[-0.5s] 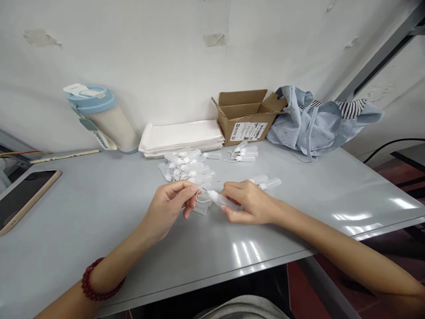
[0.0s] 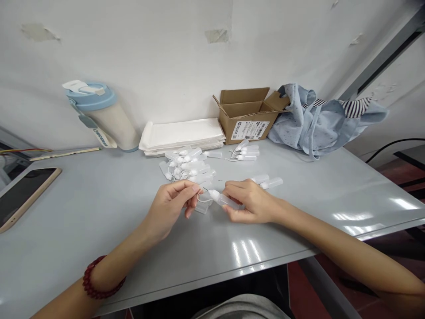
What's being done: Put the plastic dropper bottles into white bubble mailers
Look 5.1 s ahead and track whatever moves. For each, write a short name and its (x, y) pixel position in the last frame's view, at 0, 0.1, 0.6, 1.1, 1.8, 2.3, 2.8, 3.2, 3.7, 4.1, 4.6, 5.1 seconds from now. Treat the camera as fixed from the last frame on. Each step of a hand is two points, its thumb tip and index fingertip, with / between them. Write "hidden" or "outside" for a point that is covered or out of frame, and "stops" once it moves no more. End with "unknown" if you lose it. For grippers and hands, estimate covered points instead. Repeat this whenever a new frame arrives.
translucent dropper bottle with white cap: (223, 199) (223, 200) (222, 202) (222, 202) (223, 210) (223, 211) (223, 206) (224, 212) (226, 214) (226, 208) (201, 189) (213, 186)
left hand: (198, 186)/(199, 200) (199, 185)/(199, 200) (200, 189)/(200, 200) (200, 189)/(198, 203) (202, 198)/(198, 211) (204, 200)/(200, 214) (197, 187)/(201, 204) (209, 204)/(205, 215) (210, 207)/(209, 217) (207, 199)/(209, 203) (185, 179)/(185, 184) (192, 188)/(191, 192)
right hand: (224, 207)/(228, 207) (224, 208)/(228, 208) (224, 209)/(229, 209) (225, 210)/(230, 209) (226, 217)/(230, 217) (225, 216)/(231, 217) (223, 213)/(230, 212) (224, 216)/(233, 216) (226, 217)/(234, 220) (223, 213)/(232, 212) (246, 174)/(249, 172) (261, 183)/(257, 179)

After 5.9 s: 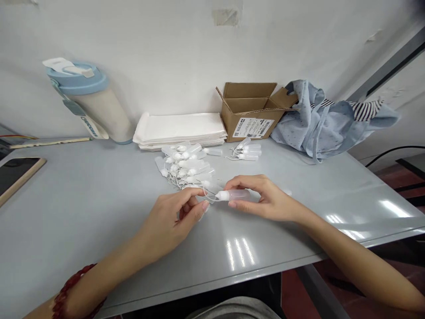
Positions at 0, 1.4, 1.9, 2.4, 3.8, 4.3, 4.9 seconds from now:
translucent dropper bottle with white cap: (234, 195) (233, 195) (233, 200) (233, 204) (231, 201) (227, 206) (228, 201)
left hand: (206, 202)/(208, 199) (204, 203)/(208, 209) (207, 209)/(209, 220) (206, 211)/(210, 221) (207, 209)/(210, 211) (205, 213)/(207, 226) (205, 207)/(208, 210)
right hand: (230, 204)/(225, 198) (228, 207)/(223, 197) (230, 209)/(223, 201) (228, 212)/(219, 204) (227, 208)/(221, 201) (226, 215)/(214, 207) (225, 209)/(217, 200)

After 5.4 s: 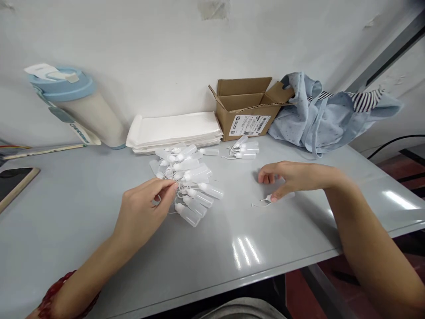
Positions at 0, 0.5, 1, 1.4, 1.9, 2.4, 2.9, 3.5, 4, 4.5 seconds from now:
translucent dropper bottle with white cap: (279, 196) (255, 179) (231, 209) (229, 215) (228, 208) (231, 211) (232, 214) (233, 211) (233, 214) (233, 221)
left hand: (176, 186)/(178, 192) (186, 195)/(188, 201) (210, 224)/(215, 216) (211, 227)/(215, 231) (198, 212)/(205, 213) (202, 215)/(211, 219) (202, 215)/(210, 221) (203, 215)/(211, 221) (204, 218)/(213, 223) (205, 230)/(214, 237)
right hand: (271, 197)/(264, 186) (246, 180)/(239, 184) (221, 210)/(208, 215) (220, 218)/(207, 223) (218, 218)/(206, 209) (219, 223)/(205, 211) (220, 226)/(202, 208) (221, 223)/(204, 204) (220, 226)/(202, 207) (219, 237)/(203, 219)

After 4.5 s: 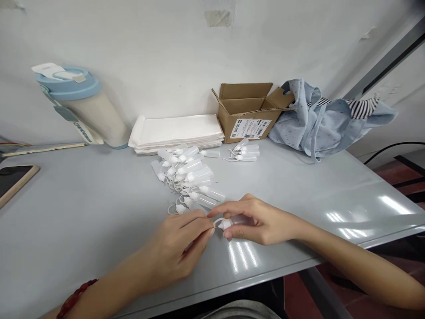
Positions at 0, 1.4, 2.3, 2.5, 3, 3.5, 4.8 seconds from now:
translucent dropper bottle with white cap: (235, 222) (228, 220) (174, 174) stops
translucent dropper bottle with white cap: (247, 159) (247, 159) (247, 159) (247, 159) (247, 159) (247, 158) (230, 186)
translucent dropper bottle with white cap: hidden (250, 151) (250, 151) (250, 151) (250, 151) (247, 153) (239, 166)
left hand: (207, 231)/(216, 238) (206, 218)/(208, 230) (162, 165)/(157, 154) (169, 172)/(169, 166) (177, 180)/(180, 184) (175, 183)/(180, 188) (188, 195)/(194, 188)
right hand: (221, 238)/(205, 220) (212, 230)/(208, 213) (221, 202)/(210, 196) (221, 200)/(210, 195) (233, 176)/(224, 173) (249, 162)/(245, 156) (229, 192)/(225, 183)

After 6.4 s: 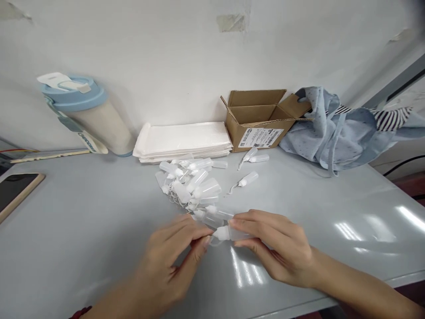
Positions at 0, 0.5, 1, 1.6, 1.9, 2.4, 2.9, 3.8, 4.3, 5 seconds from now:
translucent dropper bottle with white cap: (233, 233) (234, 231) (234, 238) (207, 200) stops
translucent dropper bottle with white cap: (248, 179) (248, 179) (248, 179) (247, 181) (252, 189) (254, 223) (248, 233) (243, 239) (243, 241) (244, 249)
left hand: (205, 237)/(215, 245) (206, 237)/(214, 230) (207, 249)/(217, 256) (164, 185)/(162, 173) (172, 200)/(176, 190) (205, 235)/(213, 217) (205, 240)/(214, 241) (209, 241)/(218, 246) (209, 244)/(218, 248) (210, 250)/(224, 253)
right hand: (245, 239)/(231, 229) (244, 233)/(229, 229) (245, 236)/(229, 239) (252, 188)/(237, 177) (251, 192)/(239, 186) (248, 226)/(232, 221) (243, 237)/(228, 230) (241, 247)/(223, 236) (240, 247)/(224, 240) (237, 252)/(223, 247)

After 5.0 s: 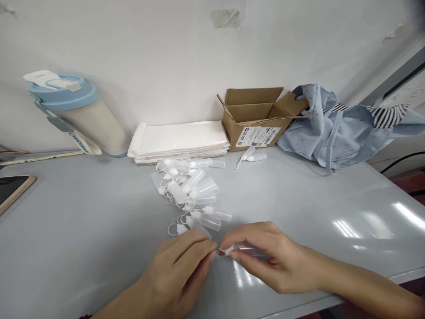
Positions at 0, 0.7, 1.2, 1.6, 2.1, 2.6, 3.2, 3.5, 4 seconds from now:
translucent dropper bottle with white cap: (242, 251) (235, 231) (234, 231) (230, 236) (227, 224) (190, 183) stops
translucent dropper bottle with white cap: (258, 157) (258, 157) (258, 157) (258, 157) (258, 157) (257, 159) (252, 174) (253, 204) (239, 224)
left hand: (206, 252)/(221, 255) (198, 239)/(206, 241) (202, 242)/(210, 245) (201, 247)/(212, 253) (196, 233)/(204, 236) (177, 219)/(181, 200) (189, 235)/(202, 227) (198, 232)/(205, 219) (202, 235)/(211, 243)
right hand: (234, 254)/(220, 249) (237, 239)/(229, 226) (238, 236)/(225, 227) (237, 239)/(221, 231) (235, 234)/(224, 210) (248, 176)/(246, 157) (252, 178)/(244, 172) (257, 209)/(242, 200) (243, 228)/(229, 219)

